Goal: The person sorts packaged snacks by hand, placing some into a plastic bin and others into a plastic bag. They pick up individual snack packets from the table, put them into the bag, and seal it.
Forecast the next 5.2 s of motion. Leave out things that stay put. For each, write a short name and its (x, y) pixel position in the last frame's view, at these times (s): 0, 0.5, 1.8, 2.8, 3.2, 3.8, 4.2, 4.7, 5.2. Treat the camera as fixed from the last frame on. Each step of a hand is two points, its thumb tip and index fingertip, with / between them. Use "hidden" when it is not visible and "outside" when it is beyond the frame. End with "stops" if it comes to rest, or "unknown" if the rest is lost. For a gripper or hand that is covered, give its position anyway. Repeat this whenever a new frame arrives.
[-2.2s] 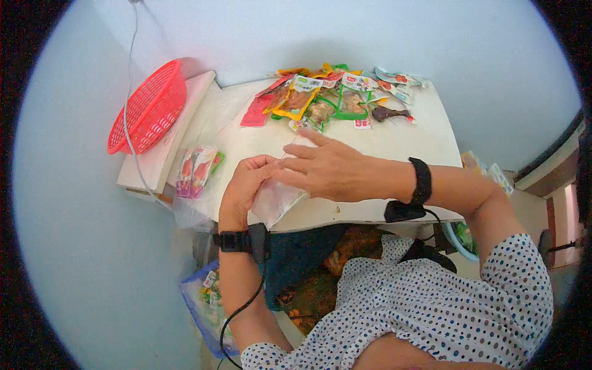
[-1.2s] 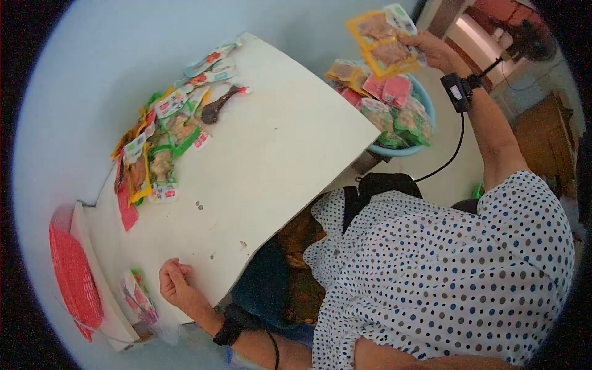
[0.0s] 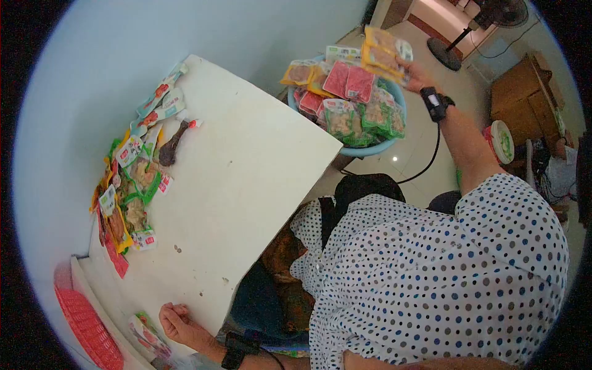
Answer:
clear bag of yellow snack packets: (386, 54) (378, 83) hidden hidden (391, 74) stops
clear zip bag: hidden hidden hidden (103, 273) (103, 273) (94, 271) (82, 256) (94, 239) (102, 247)
left hand: (163, 308)/(172, 307) (166, 309)/(174, 307) (166, 303)/(172, 299) (156, 309)/(163, 305) (116, 292)/(103, 292) (105, 285)/(106, 283) (88, 309)/(79, 295) (94, 294)/(90, 275) (93, 291)/(93, 286)
right hand: (396, 59)/(390, 60) (392, 86)/(403, 83) (98, 195)/(105, 215) (122, 274)/(133, 289) (122, 278)/(134, 289) (124, 274)/(132, 291) (94, 247)/(107, 273) (78, 227)/(80, 224) (79, 224)/(78, 218)

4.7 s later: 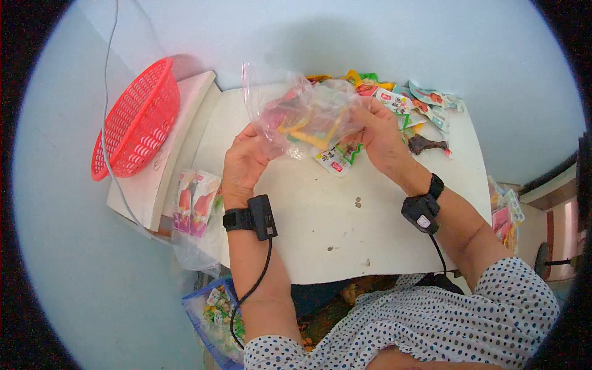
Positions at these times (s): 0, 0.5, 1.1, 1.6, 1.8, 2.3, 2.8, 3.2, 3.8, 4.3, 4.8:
clear zip bag: (301, 113) (292, 124) (300, 139) (299, 133) (301, 131) (314, 127) (316, 130) (317, 132) (321, 143) (305, 131) (260, 152)
left hand: (257, 132)/(270, 120) (237, 126)/(242, 124) (250, 130)/(255, 124) (247, 127)/(251, 127) (247, 126)/(251, 126) (248, 123)/(265, 120) (261, 129)/(267, 116) (265, 130)/(269, 119) (284, 149)/(286, 139) (248, 123)/(255, 120) (194, 132)/(201, 128)
right hand: (355, 103)/(345, 101) (360, 105)/(362, 101) (355, 103)/(351, 106) (357, 99)/(353, 108) (363, 97)/(361, 103) (369, 95)/(369, 101) (371, 98)/(371, 102) (370, 100)/(371, 106) (371, 100)/(370, 107) (362, 102)/(359, 110) (339, 128)/(342, 130)

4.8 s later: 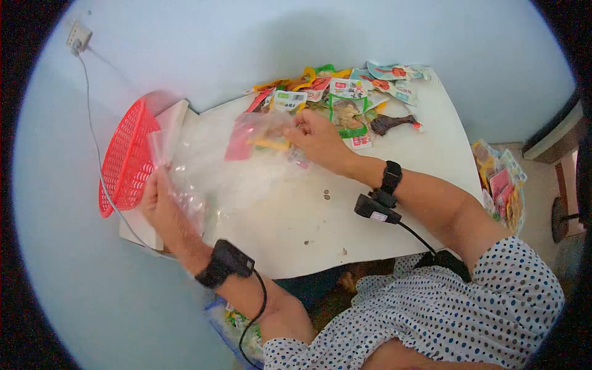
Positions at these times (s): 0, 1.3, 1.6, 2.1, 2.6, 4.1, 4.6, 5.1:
clear zip bag: (227, 166) (252, 214) (252, 212) (258, 213) (258, 205) (259, 211) stops
green-edged snack packet: (301, 146) (301, 146) (301, 146) (301, 146) (301, 146) (319, 190) (321, 175) (327, 162)
left hand: (159, 169)/(165, 164) (296, 198)/(286, 187) (289, 198)/(281, 188) (302, 218)/(288, 207) (284, 215)/(283, 214) (279, 218)/(277, 217) stops
right hand: (286, 131)/(293, 131) (310, 201)/(304, 200) (315, 206)/(307, 204) (319, 198)/(311, 202) (322, 180)/(314, 186) (331, 205)/(319, 177) (339, 194)/(326, 178) (337, 144)/(333, 144)

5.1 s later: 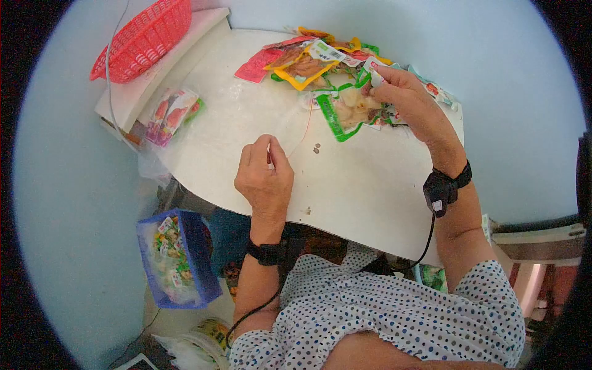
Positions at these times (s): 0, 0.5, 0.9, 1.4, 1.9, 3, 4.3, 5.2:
clear zip bag: (253, 125) (253, 124) (262, 127) (274, 133) (282, 130) (287, 128) (273, 129) (283, 121)
green-edged snack packet: (353, 105) (317, 131) (290, 142) (269, 144) (264, 142) (264, 142) (264, 142) (270, 139)
green-edged snack packet: (372, 88) (372, 88) (372, 88) (372, 88) (372, 88) (363, 95) (325, 125) (296, 114)
left hand: (272, 143)/(270, 139) (273, 142)/(271, 137) (290, 145)/(288, 139) (308, 157)/(308, 150) (301, 152)/(300, 147) (302, 150)/(300, 144) (302, 138)/(298, 128) (322, 152)/(323, 136)
right hand: (373, 92)/(365, 94) (333, 127)/(320, 121) (310, 146)/(296, 134) (299, 164)/(286, 159) (320, 168)/(321, 158) (387, 82)/(386, 71) (345, 103)/(329, 97) (322, 117)/(318, 110)

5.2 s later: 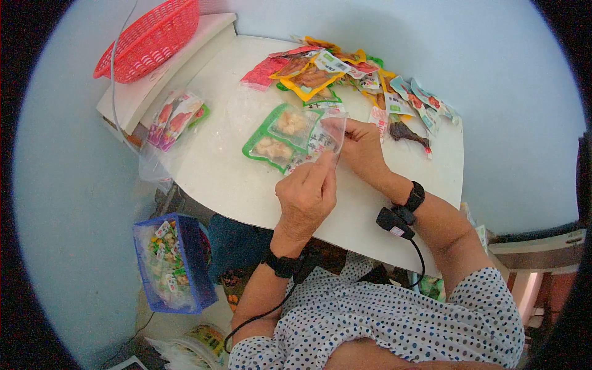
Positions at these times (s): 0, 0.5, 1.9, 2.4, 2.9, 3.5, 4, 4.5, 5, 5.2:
green-edged snack packet: (275, 151) (275, 151) (263, 135) (257, 127) (258, 125) (258, 122) (256, 123) (260, 122) stops
green-edged snack packet: (301, 127) (299, 129) (300, 125) (293, 117) (291, 118) (291, 116) (289, 117) (291, 112) (298, 118) (297, 117)
left hand: (327, 167)/(328, 151) (321, 166)/(321, 153) (309, 160)/(310, 141) (294, 152)/(294, 136) (287, 160)/(278, 137) (283, 156)/(279, 131) (277, 157)/(275, 152) (276, 162)/(289, 145) (281, 159)/(286, 138) (281, 159)/(288, 139)
right hand: (327, 131)/(323, 123) (327, 143)/(334, 134) (333, 145)/(324, 133) (323, 153)/(319, 142) (325, 157)/(315, 137) (324, 159)/(310, 140) (327, 154)/(319, 135) (323, 157)/(308, 139) (327, 163)/(326, 159) (328, 159)/(324, 151)

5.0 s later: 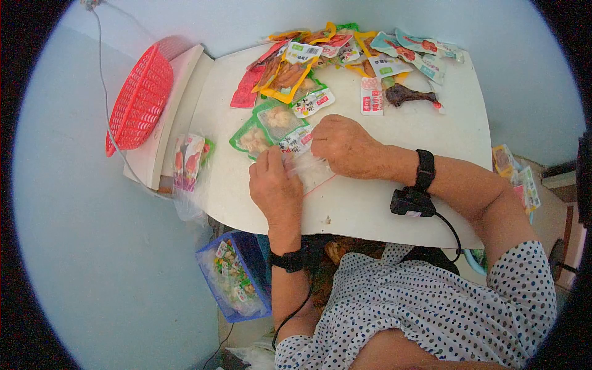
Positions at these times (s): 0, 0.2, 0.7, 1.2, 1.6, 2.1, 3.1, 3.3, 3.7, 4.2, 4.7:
clear zip bag: (283, 145) (284, 145) (285, 156) (290, 157) (290, 158) (291, 159) (287, 162) (286, 163) (286, 161) (289, 159) (284, 161)
green-edged snack packet: (254, 142) (255, 142) (253, 155) (256, 160) stops
green-edged snack packet: (284, 124) (283, 124) (275, 132) stops
green-edged snack packet: (310, 93) (310, 93) (310, 93) (310, 93) (315, 102) (313, 101) (344, 126) (338, 102) (339, 105) (338, 105) (340, 81)
left hand: (283, 168)/(278, 149) (283, 168)/(282, 148) (291, 184)/(284, 157) (305, 183)/(301, 171) (305, 186)/(298, 178) (316, 189)/(308, 183) (304, 178)/(300, 177) (296, 178)/(294, 178) (306, 178)/(302, 176) (327, 178)/(319, 172) (322, 174)/(316, 171)
right hand: (328, 156)/(325, 154) (328, 153)/(320, 147) (328, 155)/(304, 148) (325, 122)/(322, 107) (326, 131)/(331, 113) (337, 120)/(339, 116) (351, 108)/(348, 102) (353, 90)/(347, 84) (379, 85)/(365, 89) (353, 106)/(361, 86) (352, 77)/(351, 63)

